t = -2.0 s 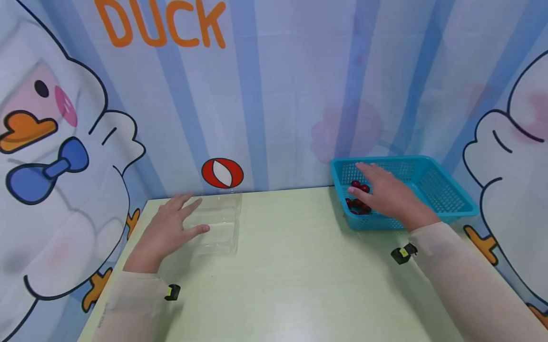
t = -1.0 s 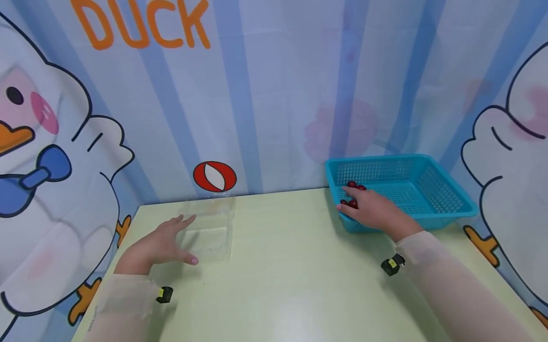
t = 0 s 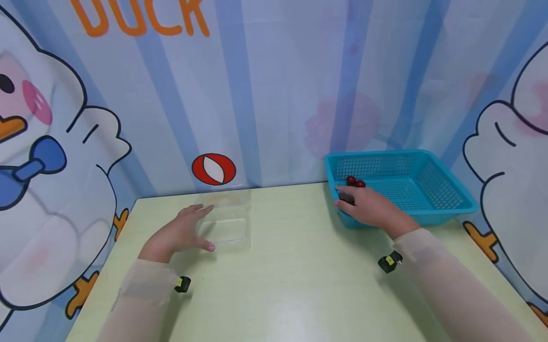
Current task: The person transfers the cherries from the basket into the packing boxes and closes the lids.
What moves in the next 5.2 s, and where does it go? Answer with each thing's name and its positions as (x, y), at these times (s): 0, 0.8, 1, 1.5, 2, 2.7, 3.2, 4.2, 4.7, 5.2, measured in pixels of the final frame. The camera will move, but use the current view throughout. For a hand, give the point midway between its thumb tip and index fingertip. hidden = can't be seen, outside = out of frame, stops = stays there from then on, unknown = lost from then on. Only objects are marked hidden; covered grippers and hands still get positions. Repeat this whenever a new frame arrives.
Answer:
clear plastic clamshell box: (226, 223) (255, 221) (262, 220) (270, 220) stops
blue plastic basket: (400, 188) (390, 190) stops
dark red cherry: (351, 181) (351, 181) (351, 181) (351, 181) (351, 181) (351, 181) (342, 175) (330, 169) (313, 167) (274, 205)
left hand: (220, 223) (246, 222) (252, 223) (261, 222) (254, 221) stops
right hand: (330, 194) (322, 196) (320, 197) (320, 197) (329, 182) (332, 173) (333, 185) (326, 172) (308, 168) (275, 203)

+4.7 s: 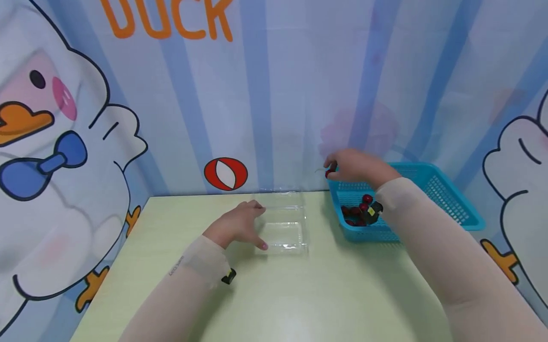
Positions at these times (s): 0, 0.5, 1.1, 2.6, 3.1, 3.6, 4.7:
dark red cherry: (330, 172) (288, 208) (270, 237) (271, 244) stops
right hand: (321, 174) (286, 207) (271, 235) (339, 171) (355, 184) (357, 190) (355, 192)

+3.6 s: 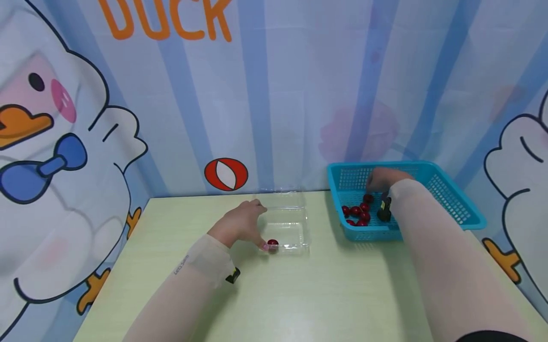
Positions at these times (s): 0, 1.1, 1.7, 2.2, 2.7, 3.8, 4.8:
dark red cherry: (368, 199) (366, 189) (345, 181) (302, 206) (286, 234) (296, 243) (296, 243)
right hand: (357, 190) (356, 191) (336, 182) (298, 206) (284, 231) (295, 205) (353, 193)

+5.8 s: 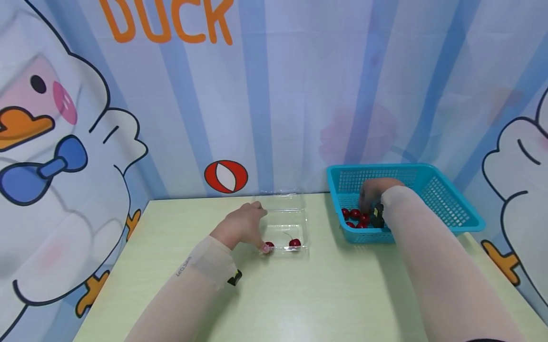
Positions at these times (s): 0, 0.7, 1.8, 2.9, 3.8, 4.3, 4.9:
dark red cherry: (365, 209) (356, 192) (291, 225) (280, 244) stops
right hand: (355, 208) (348, 191) (289, 224) (279, 239) (321, 193) (349, 205) (353, 217)

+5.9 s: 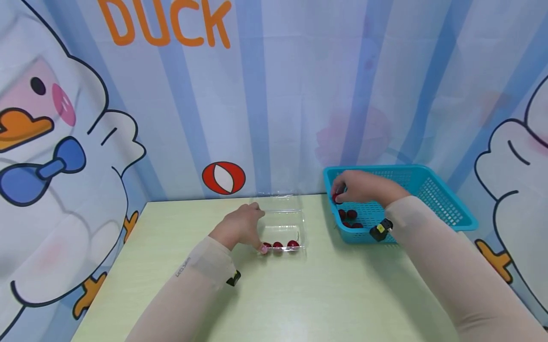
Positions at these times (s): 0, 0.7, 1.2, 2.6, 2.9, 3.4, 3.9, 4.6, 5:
dark red cherry: (337, 199) (291, 221) (283, 241) (285, 246) stops
dark red cherry: (356, 225) (356, 225) (356, 225) (356, 225) (356, 225) (356, 225) (355, 224) (357, 207) (336, 194)
right hand: (328, 199) (289, 221) (281, 238) (312, 203) (331, 199) (346, 216) (347, 225) (348, 205) (327, 194)

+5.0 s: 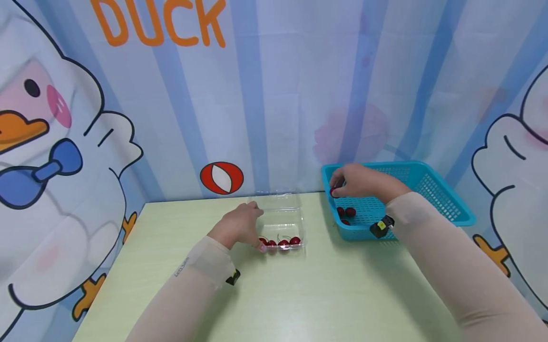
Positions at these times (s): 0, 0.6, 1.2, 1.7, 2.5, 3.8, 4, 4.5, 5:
dark red cherry: (334, 192) (284, 222) (276, 235) stops
dark red cherry: (350, 212) (350, 212) (350, 212) (350, 212) (350, 212) (350, 207) (349, 197) (332, 176) (280, 205)
right hand: (325, 193) (282, 221) (274, 233) (280, 221) (332, 185) (343, 204) (343, 197) (330, 176) (279, 206)

